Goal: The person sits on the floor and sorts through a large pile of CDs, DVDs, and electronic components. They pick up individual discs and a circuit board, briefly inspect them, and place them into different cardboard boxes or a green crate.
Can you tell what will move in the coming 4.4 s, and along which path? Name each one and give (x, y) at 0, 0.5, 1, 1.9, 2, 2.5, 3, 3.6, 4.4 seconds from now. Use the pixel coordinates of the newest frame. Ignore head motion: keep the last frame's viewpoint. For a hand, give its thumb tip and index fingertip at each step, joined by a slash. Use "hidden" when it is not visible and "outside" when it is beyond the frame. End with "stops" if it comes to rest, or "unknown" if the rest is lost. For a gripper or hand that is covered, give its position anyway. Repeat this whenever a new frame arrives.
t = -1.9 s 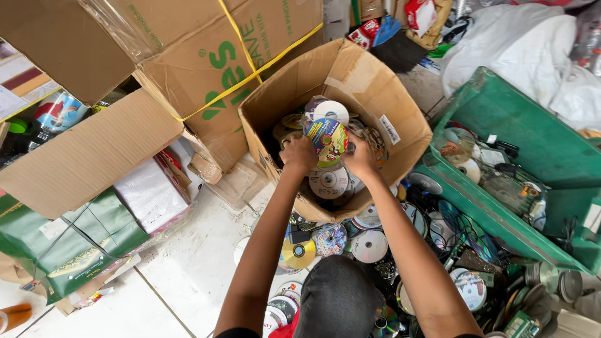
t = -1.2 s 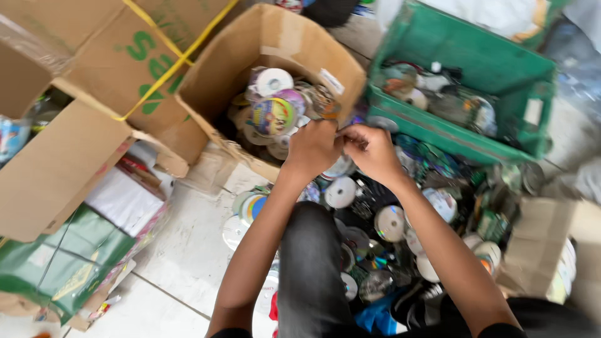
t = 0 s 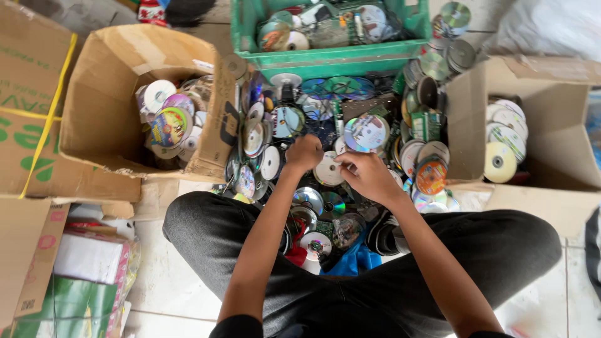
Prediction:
blue ASRock disc: hidden hidden hidden (353, 85) (376, 95) (390, 120) (368, 142) (351, 133) (347, 137)
left hand: (320, 150)/(321, 151) (250, 144)/(245, 140) (251, 148)/(252, 151) (342, 100)/(346, 96) (363, 120)/(368, 113) (357, 136)/(352, 114) (334, 132)/(325, 114) (347, 175)/(322, 94) (338, 170)/(322, 101)
right hand: (343, 165)/(334, 162) (293, 156)/(283, 156) (271, 150)/(263, 150) (389, 125)/(379, 113) (418, 122)/(400, 112) (394, 160)/(397, 160) (390, 153)/(392, 142) (360, 171)/(381, 96) (355, 180)/(374, 102)

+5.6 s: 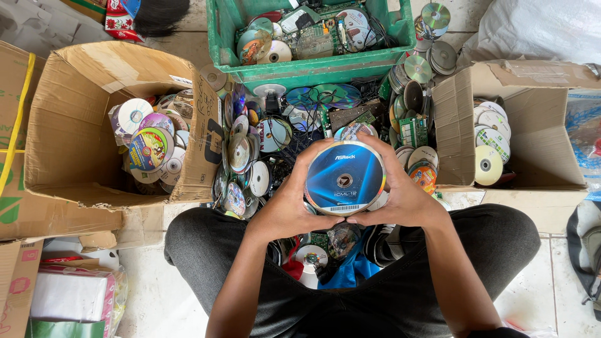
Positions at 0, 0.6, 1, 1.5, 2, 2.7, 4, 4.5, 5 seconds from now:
blue ASRock disc: (345, 179) (344, 180) (342, 179) (342, 179) (342, 177) (439, 171) (487, 136) (492, 124) (492, 124)
left hand: (336, 218)/(327, 138) (336, 217)/(327, 137) (335, 215)/(328, 135) (333, 212)/(328, 135) (334, 211)/(326, 135) (438, 205)/(446, 131) (477, 163)/(485, 155) (407, 170)/(421, 163) (318, 199)/(322, 189)
right hand: (354, 220)/(361, 136) (351, 219)/(357, 136) (350, 219)/(356, 138) (349, 217)/(356, 138) (349, 214)/(354, 136) (464, 170)/(477, 133) (498, 150)/(504, 143) (484, 149)/(480, 137) (336, 187)/(326, 181)

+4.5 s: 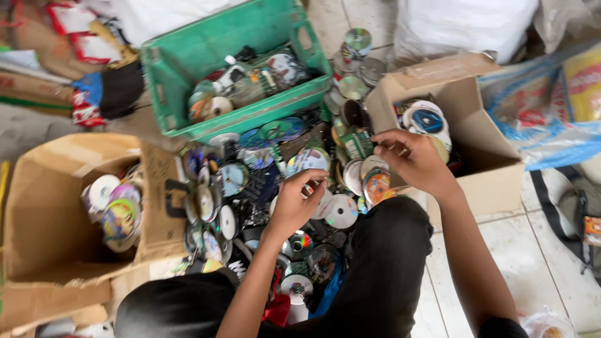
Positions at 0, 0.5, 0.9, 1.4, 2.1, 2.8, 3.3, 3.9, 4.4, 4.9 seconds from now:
navy Canon EOS disc: hidden hidden hidden hidden (223, 150) (290, 172) (272, 216) (258, 202) (269, 204) (262, 201)
left hand: (322, 185)/(330, 176) (250, 230)/(254, 220) (244, 209)/(245, 203) (202, 214)/(203, 217) (227, 175)/(225, 162) (260, 202)/(256, 178) (241, 200)/(234, 176) (249, 230)/(220, 180) (233, 214)/(240, 185) (222, 209)/(242, 187)
right hand: (381, 150)/(376, 141) (257, 216)/(248, 212) (235, 211)/(229, 207) (208, 207)/(201, 207) (247, 148)/(249, 146) (322, 194)/(323, 195) (288, 202)/(283, 188) (276, 215)/(287, 184) (274, 231)/(277, 176) (286, 187)/(276, 170)

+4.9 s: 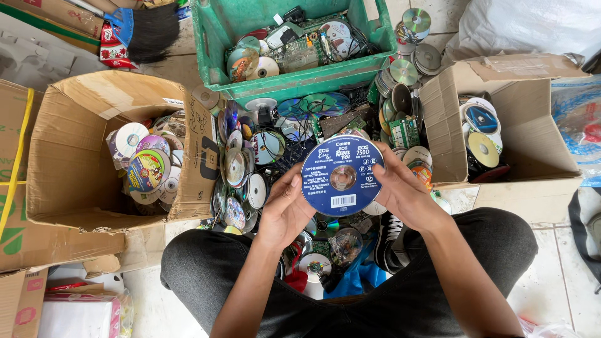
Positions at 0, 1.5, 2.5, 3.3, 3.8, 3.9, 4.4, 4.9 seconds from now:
navy Canon EOS disc: (343, 177) (335, 174) (336, 169) (458, 163) (522, 164) (530, 156) (469, 140) (483, 115)
left hand: (299, 178)/(319, 158) (294, 173)/(319, 156) (301, 177)/(320, 156) (436, 166)/(442, 145) (502, 167)/(497, 138) (490, 160)/(486, 135) (488, 139)/(492, 137) (463, 134)/(470, 132)
right hand: (377, 166)/(361, 146) (366, 160)/(351, 143) (361, 166)/(365, 139) (512, 179)/(519, 149) (567, 178)/(576, 163) (570, 170)/(578, 158) (488, 151)/(496, 142) (489, 138)/(487, 135)

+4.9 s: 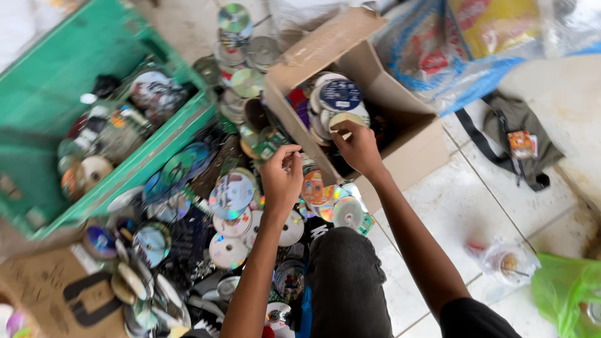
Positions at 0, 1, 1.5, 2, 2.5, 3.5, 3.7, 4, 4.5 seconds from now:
clear plastic disc: hidden hidden (118, 292) (132, 280) (126, 289) outside outside outside (120, 337)
left hand: (296, 156)/(302, 150) (137, 306)/(145, 297) (136, 290)/(139, 284) (142, 274)/(134, 282) (150, 284)/(137, 290) outside outside outside outside
right hand: (335, 132)/(333, 127) (107, 324)/(95, 327) (86, 330)/(78, 333) (113, 294)/(105, 298) (127, 285)/(118, 285) (161, 333)/(131, 297) (172, 323)/(131, 292) (185, 319)/(106, 307) (169, 299)/(152, 302)

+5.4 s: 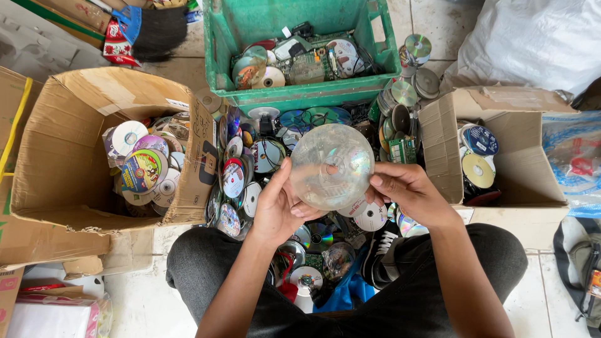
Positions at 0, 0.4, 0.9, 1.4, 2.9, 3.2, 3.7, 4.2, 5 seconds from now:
clear plastic disc: (332, 168) (336, 172) (344, 166) (339, 153) (342, 165) (343, 166) (327, 165) (275, 151) (144, 166)
left hand: (285, 161)/(335, 168) (289, 163)/(337, 170) (298, 165)/(306, 151) (292, 162)/(297, 148) (305, 177)/(307, 171) (314, 186)/(321, 193) (290, 173)/(287, 155) (242, 176)/(233, 144) (155, 187)/(139, 181)
right hand: (373, 180)/(355, 168) (378, 190)/(361, 164) (384, 181)/(376, 147) (376, 166)/(381, 155) (386, 152)/(387, 143) (381, 158)/(389, 137) (364, 169)/(370, 152) (317, 153)/(320, 129) (155, 163)/(159, 144)

